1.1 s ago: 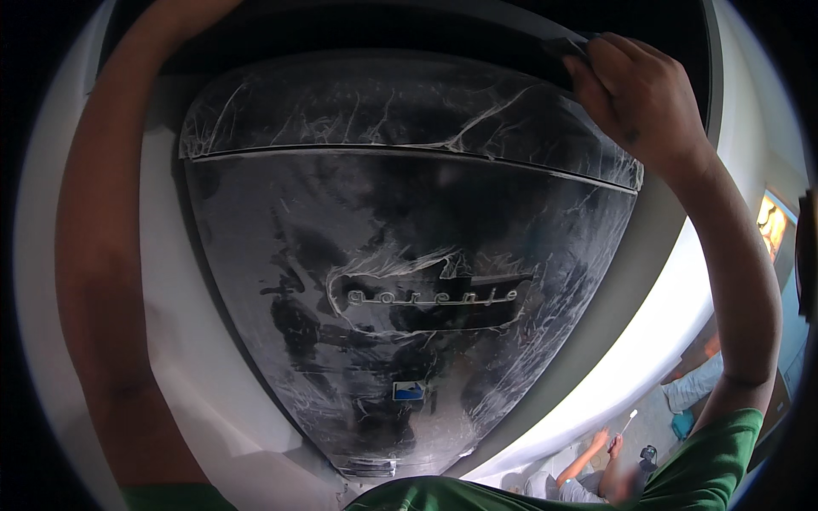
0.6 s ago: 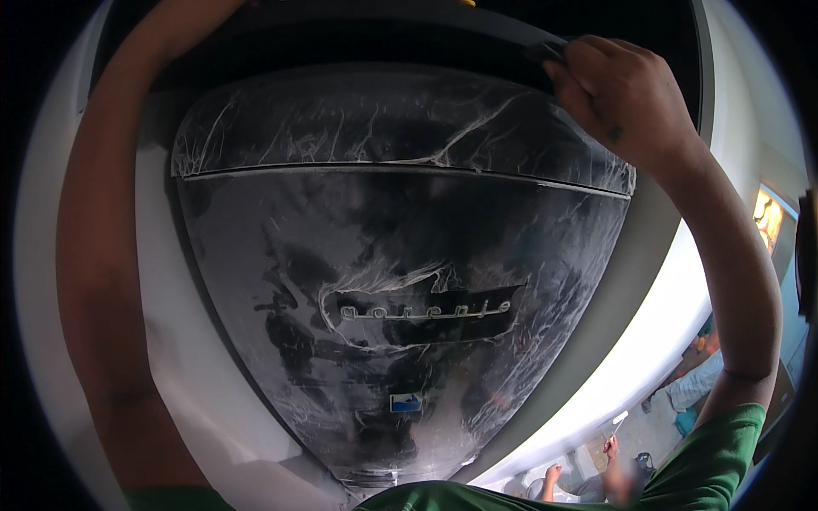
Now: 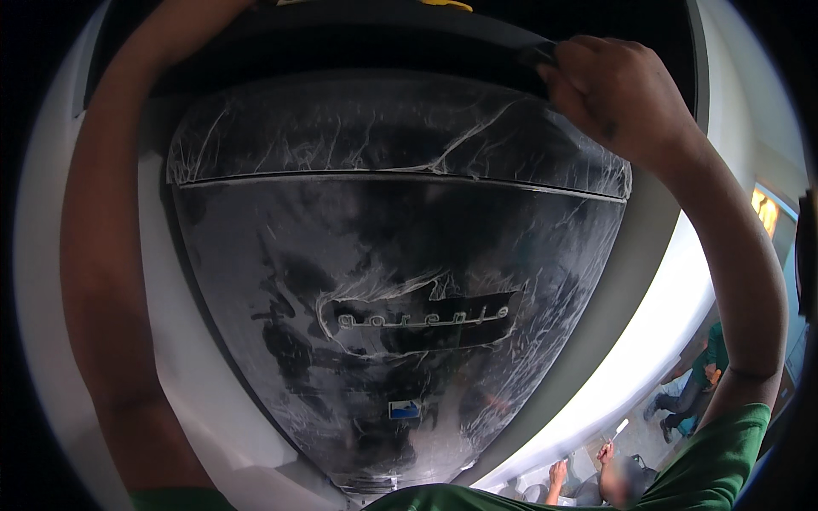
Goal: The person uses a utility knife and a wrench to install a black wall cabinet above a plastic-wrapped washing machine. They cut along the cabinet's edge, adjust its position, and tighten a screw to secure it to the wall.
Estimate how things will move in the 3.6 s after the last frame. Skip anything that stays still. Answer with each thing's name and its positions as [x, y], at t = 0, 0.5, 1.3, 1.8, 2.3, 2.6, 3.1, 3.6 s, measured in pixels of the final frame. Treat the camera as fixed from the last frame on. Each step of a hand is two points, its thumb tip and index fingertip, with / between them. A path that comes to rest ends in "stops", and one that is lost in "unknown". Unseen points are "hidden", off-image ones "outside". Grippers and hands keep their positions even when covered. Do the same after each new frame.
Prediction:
small dark sandpaper piece: [539, 55] [531, 55] [528, 51] [526, 52] [520, 54] [523, 69] [590, 69] hidden
left hand: outside/[267, 10] outside/[262, 13] outside/[252, 18] outside/[262, 9] outside/[265, 11] outside/[253, 19] outside/[255, 20] [301, 17]/[276, 22]
right hand: [551, 71]/[577, 85] [549, 73]/[554, 69] [543, 67]/[559, 71] [538, 67]/[557, 73] [530, 67]/[537, 62] [543, 82]/[558, 82] [565, 39]/[573, 56] [565, 80]/[581, 88]

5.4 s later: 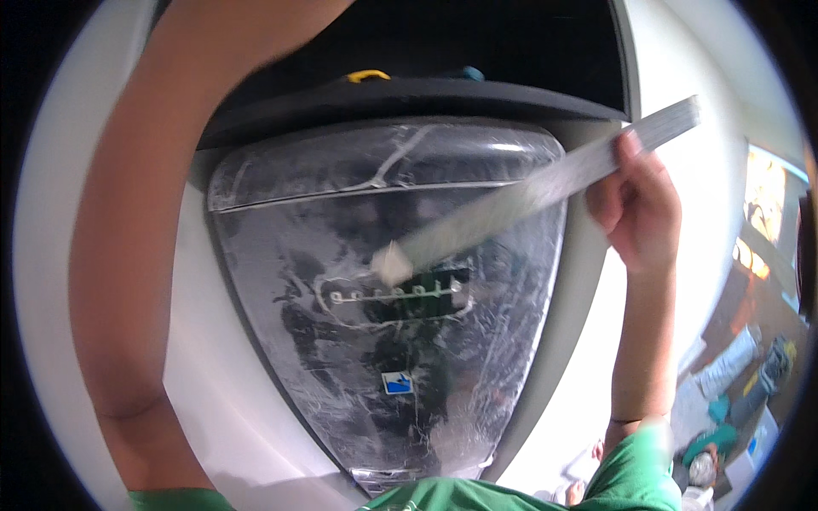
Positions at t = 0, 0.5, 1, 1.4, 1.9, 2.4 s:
long gray strip with tan ends: [543, 188] [549, 298] [496, 361] [541, 353] [553, 354] [517, 233]
right hand: [641, 134]/[609, 190] [570, 281]/[562, 284] [552, 319]/[539, 317] [632, 303]/[616, 302] [639, 285]/[621, 294] [647, 174]/[606, 161]

